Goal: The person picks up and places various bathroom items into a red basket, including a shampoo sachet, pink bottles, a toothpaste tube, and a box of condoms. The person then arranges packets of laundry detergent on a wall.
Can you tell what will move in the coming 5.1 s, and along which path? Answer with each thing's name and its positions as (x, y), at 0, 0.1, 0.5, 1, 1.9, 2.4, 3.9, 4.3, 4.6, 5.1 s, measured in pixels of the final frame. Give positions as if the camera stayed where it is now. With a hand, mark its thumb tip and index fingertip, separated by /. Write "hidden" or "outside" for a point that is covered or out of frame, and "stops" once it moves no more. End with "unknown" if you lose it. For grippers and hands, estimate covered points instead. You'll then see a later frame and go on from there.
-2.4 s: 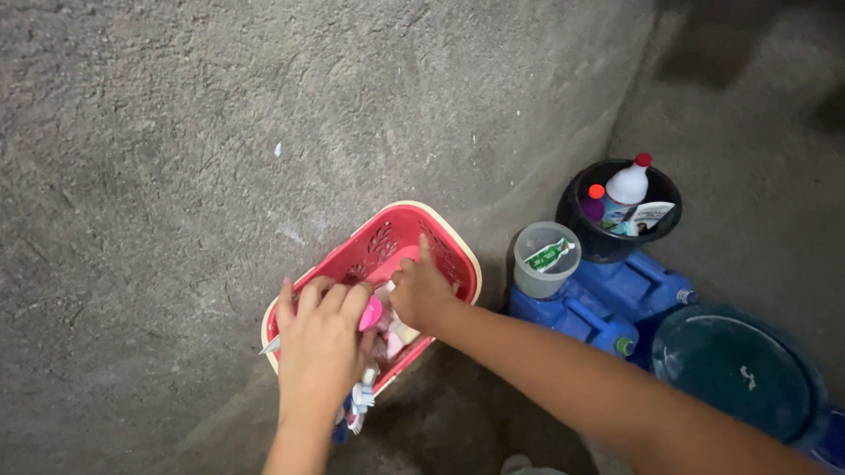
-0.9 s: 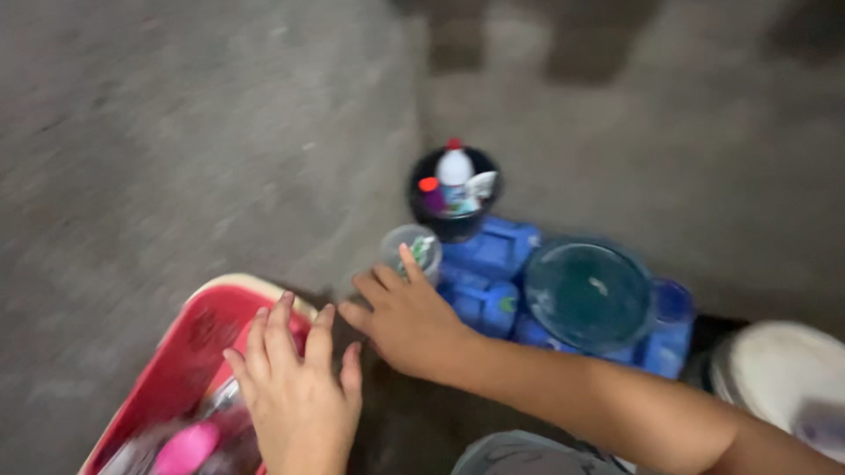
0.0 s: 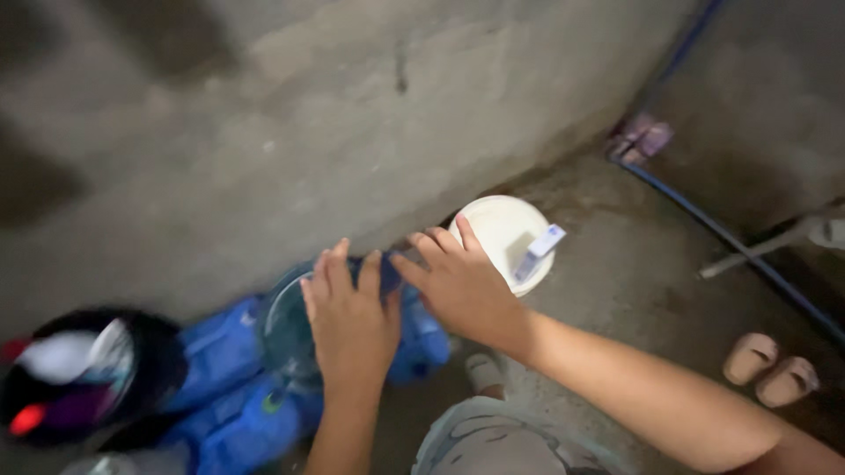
white Safeguard soap box: (539, 252) (539, 252) (539, 252) (539, 252) (539, 252) (506, 238) (490, 172) (499, 165) (510, 152) (508, 166)
left hand: (396, 292)/(373, 253) (432, 272)/(416, 225) (503, 222)/(500, 178) (523, 185)/(521, 154) (511, 236)/(503, 207) (508, 248)/(501, 221) (446, 177)/(470, 186) (472, 180)/(452, 180) (502, 194)/(470, 170) (511, 194)/(511, 192)
right hand: (423, 291)/(397, 256) (451, 272)/(430, 237) (517, 227)/(502, 196) (541, 214)/(526, 187) (520, 235)/(510, 222) (518, 229)/(513, 228) (530, 171)/(531, 145) (533, 168)/(541, 136) (541, 159)/(551, 122) (550, 196)/(543, 147)

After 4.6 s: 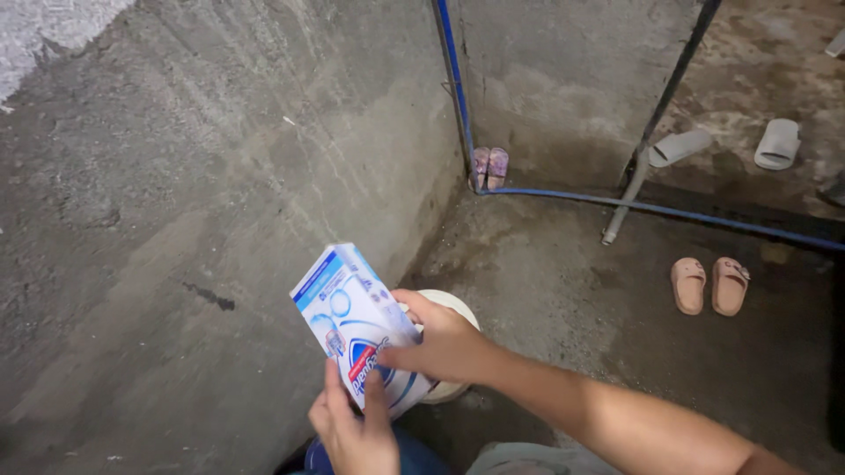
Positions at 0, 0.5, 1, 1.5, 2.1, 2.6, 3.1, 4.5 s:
white Safeguard soap box: (359, 335) (366, 363) (373, 387) (358, 448) outside outside hidden hidden
left hand: (377, 382)/(330, 367) (384, 381)/(392, 355) (359, 412)/(369, 364) (314, 440)/(327, 401) outside outside outside unknown
right hand: (382, 363)/(379, 297) (404, 435)/(371, 363) (432, 386)/(413, 362) (431, 438)/(407, 392) outside outside outside unknown

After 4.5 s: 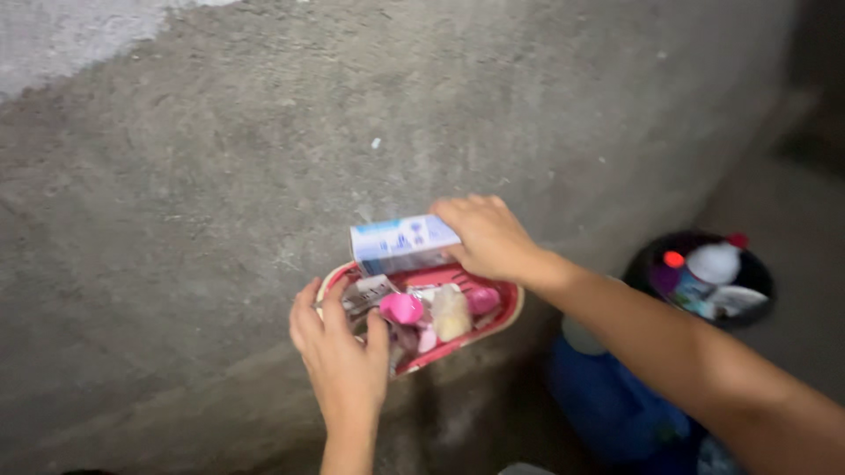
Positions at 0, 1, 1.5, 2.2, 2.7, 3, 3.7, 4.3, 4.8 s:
white Safeguard soap box: (407, 244) (411, 254) (458, 231) stops
Colgate toothpaste tube: hidden hidden (378, 345) (379, 321) (398, 304) stops
clear cup with toothbrushes: (395, 346) (395, 346) (395, 346) (390, 323) (407, 309) (398, 314) stops
left hand: (375, 314)/(342, 278) (380, 299)/(344, 264) (354, 340)/(322, 303) (408, 352)/(361, 316) (416, 317)/(387, 287) (393, 325)/(360, 299) (390, 329)/(380, 311) (393, 307)/(381, 287) (390, 323)/(373, 309)
right hand: (443, 252)/(430, 215) (430, 294)/(410, 249) (414, 349)/(375, 315) (396, 337)/(389, 284) (421, 326)/(405, 274) (411, 304)/(411, 290) (408, 324)/(398, 297) (410, 308)/(401, 283) (399, 322)/(389, 295)

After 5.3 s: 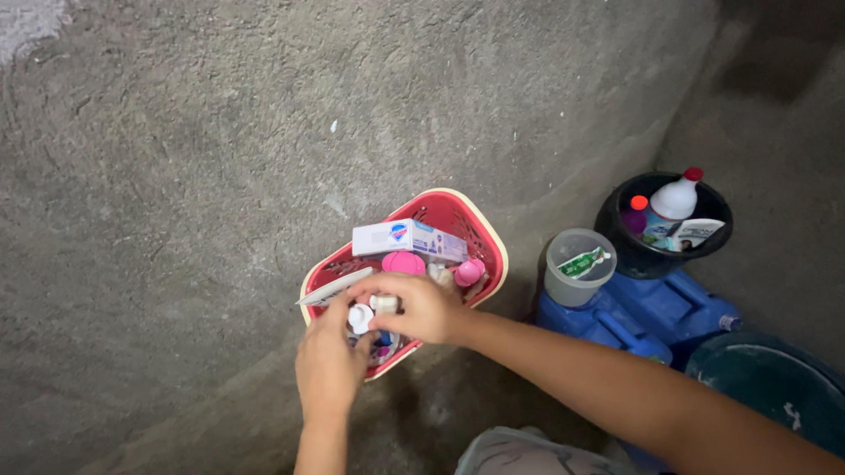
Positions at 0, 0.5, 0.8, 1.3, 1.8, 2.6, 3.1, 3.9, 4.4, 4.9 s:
Colgate toothpaste tube: (362, 321) (297, 324) (270, 336) (283, 343) (285, 357) (294, 342) (301, 353) (287, 345) (306, 354) (315, 359)
clear cup with toothbrushes: (372, 336) (360, 341) (355, 341) (344, 330) stops
left hand: (374, 336)/(352, 294) (272, 323)/(231, 303) (215, 332)/(185, 314) (191, 355)/(193, 327) (208, 343)/(196, 299) (228, 341)/(195, 280) (232, 336)/(238, 297) (232, 342)/(240, 315) (241, 337)/(232, 311) (225, 342)/(242, 306)
right hand: (374, 326)/(353, 293) (369, 317)/(350, 285) (379, 342)/(339, 300) (356, 367)/(331, 314) (364, 397)/(334, 333) (365, 381)/(335, 349) (363, 367)/(330, 361) (366, 356)/(346, 381) (365, 352)/(339, 380) (366, 357)/(337, 376)

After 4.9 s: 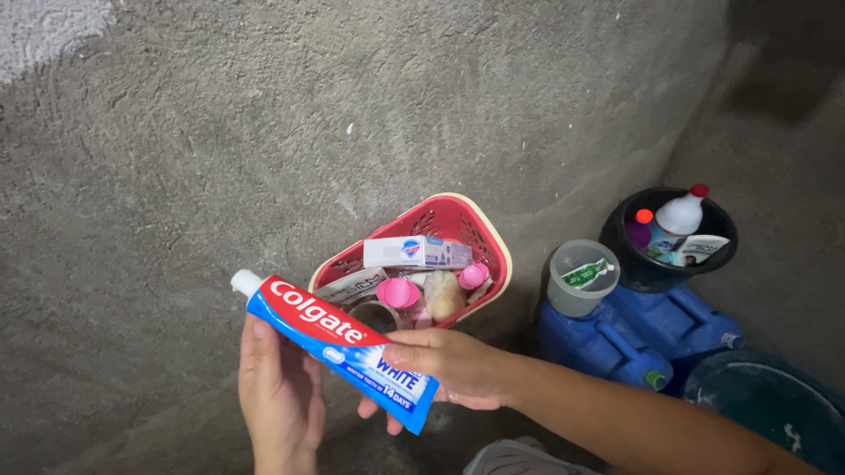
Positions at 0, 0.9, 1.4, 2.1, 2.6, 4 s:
Colgate toothpaste tube: (338, 348) (342, 358) (324, 360) (305, 364) (355, 353) (369, 298)
clear cup with toothbrushes: (372, 321) (372, 321) (372, 321) (372, 321) (372, 321) (366, 342)
left hand: (254, 326)/(271, 294) (288, 329)/(267, 304) (259, 335)/(262, 331) (298, 322)/(267, 310) (306, 324)/(287, 291) (390, 349)/(356, 330)
right hand: (386, 350)/(356, 368) (380, 397)/(358, 358) (383, 436)/(350, 335) (353, 416)/(336, 325) (389, 373)/(351, 373) (363, 315)/(369, 279)

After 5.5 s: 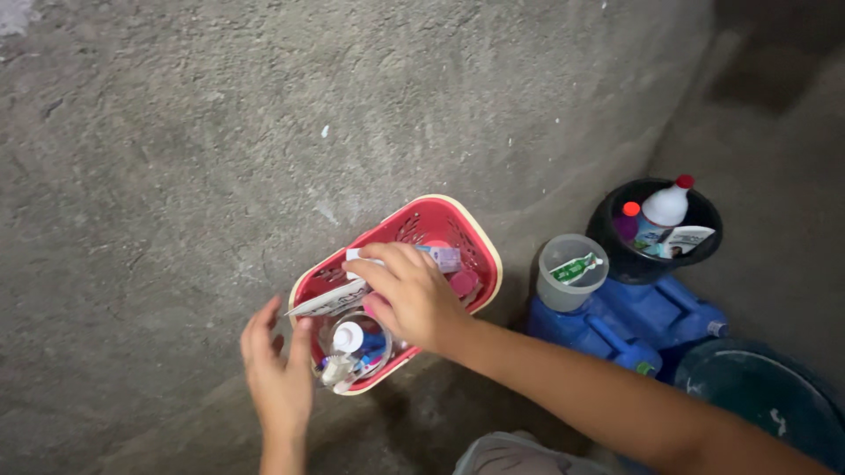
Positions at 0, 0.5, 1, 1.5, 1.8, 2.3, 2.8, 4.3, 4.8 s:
white Safeguard soap box: (409, 260) (389, 253) (378, 258) (375, 253) (373, 260) (415, 295) stops
Cream Silk conditioner tube: (327, 301) (318, 291) (311, 291) (284, 282) (269, 279) (214, 283) (163, 305) (220, 302) (177, 299)
left hand: (302, 324)/(274, 302) (291, 294)/(287, 289) (263, 287)/(263, 286) (217, 279)/(222, 277) (196, 276)/(202, 275) (108, 256)/(118, 257) (2, 231)/(27, 237) (215, 245)/(229, 244) (132, 246)/(115, 233)
right hand: (371, 302)/(353, 274) (340, 277)/(337, 265) (346, 277)/(335, 250) (369, 276)/(348, 252) (368, 284)/(346, 259) (308, 342)/(282, 243) (303, 381)/(291, 258) (327, 356)/(308, 263) (329, 348)/(318, 239)

